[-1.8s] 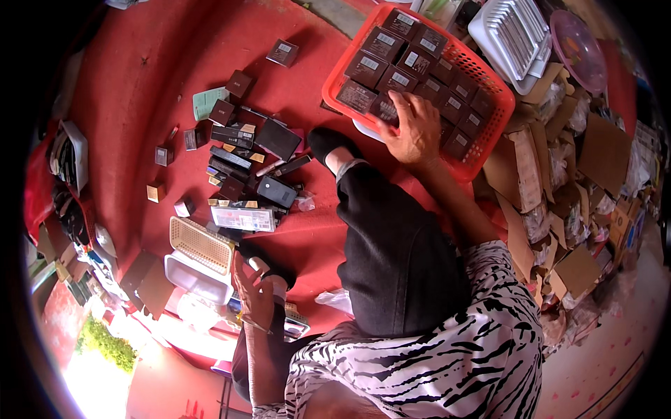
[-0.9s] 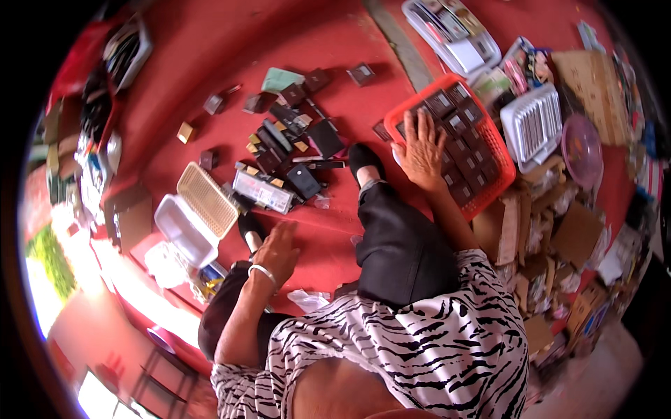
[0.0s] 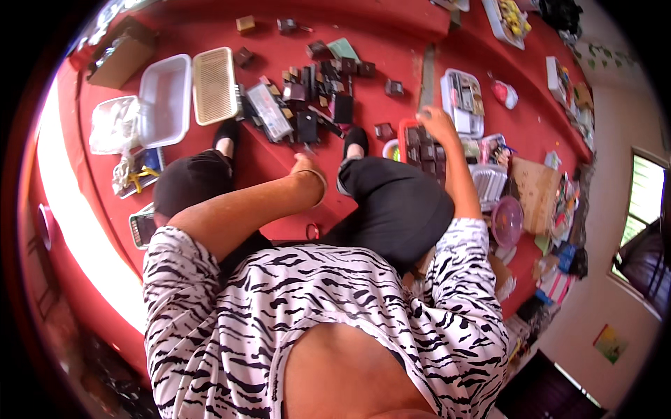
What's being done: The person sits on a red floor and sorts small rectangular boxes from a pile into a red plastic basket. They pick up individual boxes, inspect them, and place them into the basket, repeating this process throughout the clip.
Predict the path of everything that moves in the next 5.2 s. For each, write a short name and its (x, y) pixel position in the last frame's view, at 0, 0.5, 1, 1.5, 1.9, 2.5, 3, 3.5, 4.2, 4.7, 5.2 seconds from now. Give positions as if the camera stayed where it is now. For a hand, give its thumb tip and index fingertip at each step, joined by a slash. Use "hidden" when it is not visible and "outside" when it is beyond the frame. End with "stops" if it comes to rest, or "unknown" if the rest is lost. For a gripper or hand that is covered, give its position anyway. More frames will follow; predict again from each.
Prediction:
small dark brown box: (385, 131) (385, 131) (386, 98) (388, 40) (352, 55) (368, 47) (377, 94) (370, 53) (375, 60) (302, 48) (522, 136)
left hand: (304, 197)/(309, 187) (299, 200)/(297, 187) (290, 187)/(288, 183) (339, 95)/(352, 83) (351, 51)/(343, 40) (326, 28)/(363, 40) (356, 74)/(367, 65) (315, 32)/(302, 6) (303, 21)/(342, 38) (268, 34)/(289, 37) (297, 60)/(305, 57)
right hand: (418, 115)/(425, 108) (375, 124)/(382, 113) (371, 132)/(371, 125) (395, 33)/(385, 31) (364, 56)/(372, 54) (356, 59)/(376, 26) (392, 35)/(403, 38) (351, 75)/(355, 47) (341, 82)/(356, 35) (301, 61)/(318, 59) (510, 114)/(499, 106)

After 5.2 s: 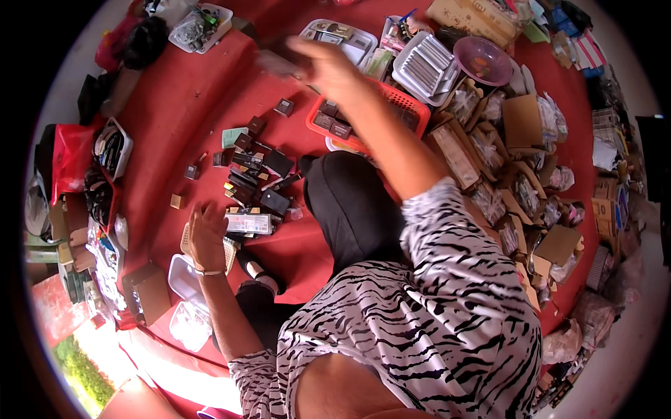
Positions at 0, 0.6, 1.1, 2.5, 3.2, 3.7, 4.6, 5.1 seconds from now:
small dark brown box: (281, 61) (384, 88) (375, 87) (365, 92) (330, 93) stops
left hand: (194, 215)/(199, 201) (222, 217)/(219, 209) (230, 212)/(230, 202) (252, 227)/(249, 213) (253, 224)/(248, 209) (187, 215)/(172, 208) (137, 265)/(142, 240) (133, 272)/(144, 284)
right hand: (293, 42)/(285, 50) (387, 109)/(400, 100) (385, 106)/(398, 90) (390, 97)/(392, 98) (390, 118)/(394, 118) (315, 50)/(315, 56) (216, 154)/(217, 132) (186, 139)/(196, 139)

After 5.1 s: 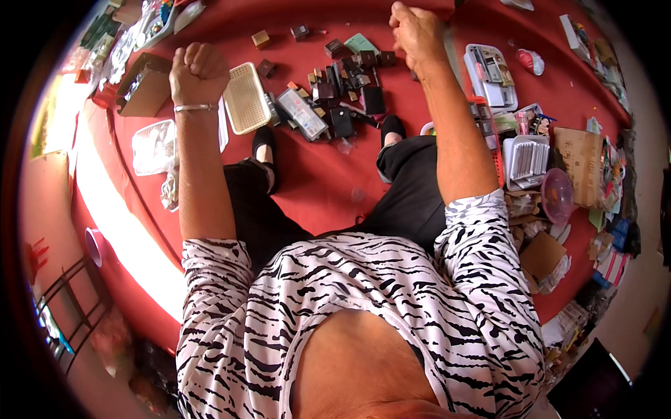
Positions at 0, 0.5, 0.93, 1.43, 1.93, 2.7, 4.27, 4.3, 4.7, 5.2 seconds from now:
small dark brown box: (300, 32) (300, 32) (300, 32) (300, 32) (300, 32) (300, 32) (300, 32) (300, 32) (295, 38) (260, 70)
left hand: (182, 45)/(181, 66) (226, 30)/(278, 13) (247, 54)/(298, 41) (222, 43)/(264, 28) (133, 78)/(143, 61) (180, 39)/(206, 39) (239, 74)/(247, 72) (240, 74)/(248, 72) (243, 71)/(250, 68) (248, 73)/(254, 70)
right hand: (382, 8)/(383, 17) (395, 1)/(365, 4) (263, 72)/(279, 56) (271, 74)/(266, 110) (358, 30)/(346, 32) outside/(414, 24) (335, 75)/(336, 72) (328, 65)/(328, 64) (298, 47)/(290, 32) (262, 84)/(247, 76)

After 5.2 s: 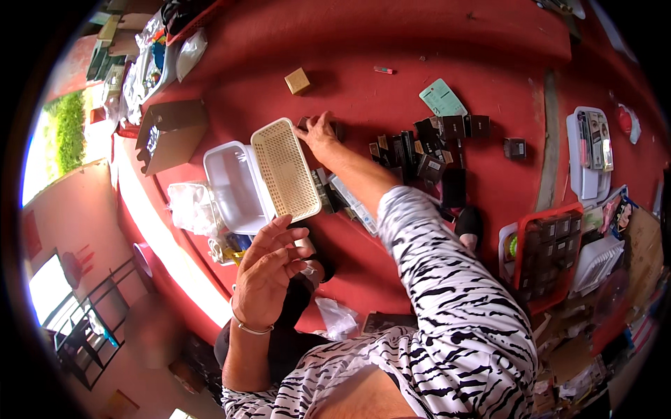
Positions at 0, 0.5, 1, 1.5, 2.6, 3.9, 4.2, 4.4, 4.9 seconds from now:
small dark brown box: (310, 126) (323, 113) (431, 167) (547, 253) (557, 274) (553, 261) (556, 250) stops
small dark brown box: (332, 131) (328, 140) (433, 195) (548, 275) hidden hidden hidden hidden hidden
small dark brown box: (399, 173) (399, 173) (399, 173) (399, 173) (399, 173) (399, 173) (399, 173) (399, 173) (417, 185)
left hand: (281, 250)/(290, 220) (282, 269)/(298, 249) (353, 298)/(357, 277) (356, 299)/(353, 277) (369, 287)/(370, 272) (359, 286)/(362, 271) (363, 296)/(368, 279) (365, 319)/(372, 301) (360, 313)/(370, 290)
right hand: (316, 140)/(294, 127) (316, 132)/(328, 102) (420, 211)/(415, 180) (557, 242)/(546, 232) (544, 273)/(565, 268) (541, 263)/(557, 267) (555, 265)/(564, 267) (522, 234)/(524, 231) (431, 197)/(429, 184)

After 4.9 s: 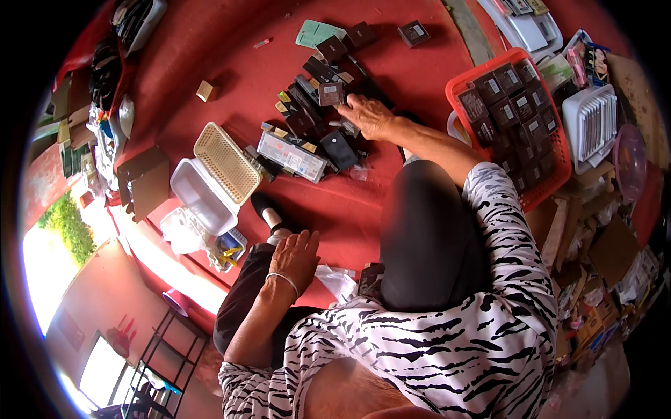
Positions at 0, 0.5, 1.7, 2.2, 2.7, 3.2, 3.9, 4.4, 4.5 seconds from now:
small dark brown box: (351, 122) (322, 140) (510, 150) (505, 141) (506, 140) hidden hidden hidden hidden
left hand: (315, 260)/(315, 232) (314, 229)/(282, 185) (307, 225)/(297, 182) (303, 229)/(293, 187) (304, 230)/(295, 189) (305, 230)/(300, 189) (316, 243)/(317, 205) (333, 254)/(327, 233) (329, 254)/(325, 239)
right hand: (356, 123)/(347, 112) (342, 151)/(317, 123) (525, 154)/(513, 156) (497, 161)/(516, 152) (496, 151)/(514, 152) (505, 90)/(531, 77) (501, 86)/(524, 71) (501, 86)/(523, 70) (496, 83)/(519, 68)

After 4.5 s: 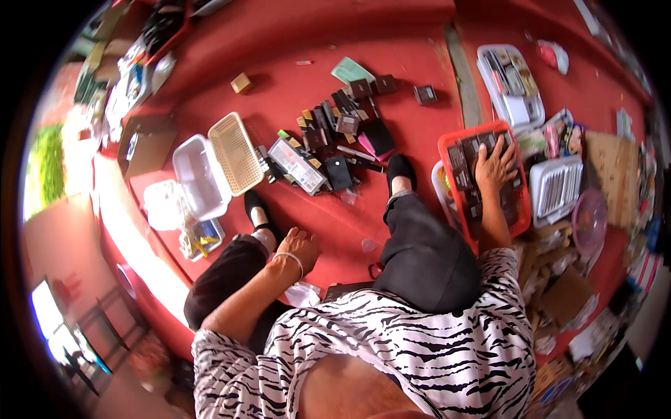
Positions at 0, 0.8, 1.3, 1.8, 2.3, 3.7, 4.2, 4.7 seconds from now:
small dark brown box: (347, 125) (358, 125) (345, 101) (258, 184) (265, 197) (281, 193) (287, 213) (269, 228)
left hand: (316, 253)/(314, 240) (307, 256)/(313, 236) (322, 212)/(313, 171) (233, 194)/(270, 152) (257, 191)/(289, 176) (231, 180)/(282, 163) (267, 189)/(309, 192) (276, 218)/(306, 209)
right hand: (485, 149)/(506, 140) (361, 135)/(362, 113) (356, 124)/(342, 92) (279, 205)/(255, 148) (260, 191)/(261, 146) (277, 212)/(263, 163) (270, 166)/(298, 136) (279, 246)/(249, 202)

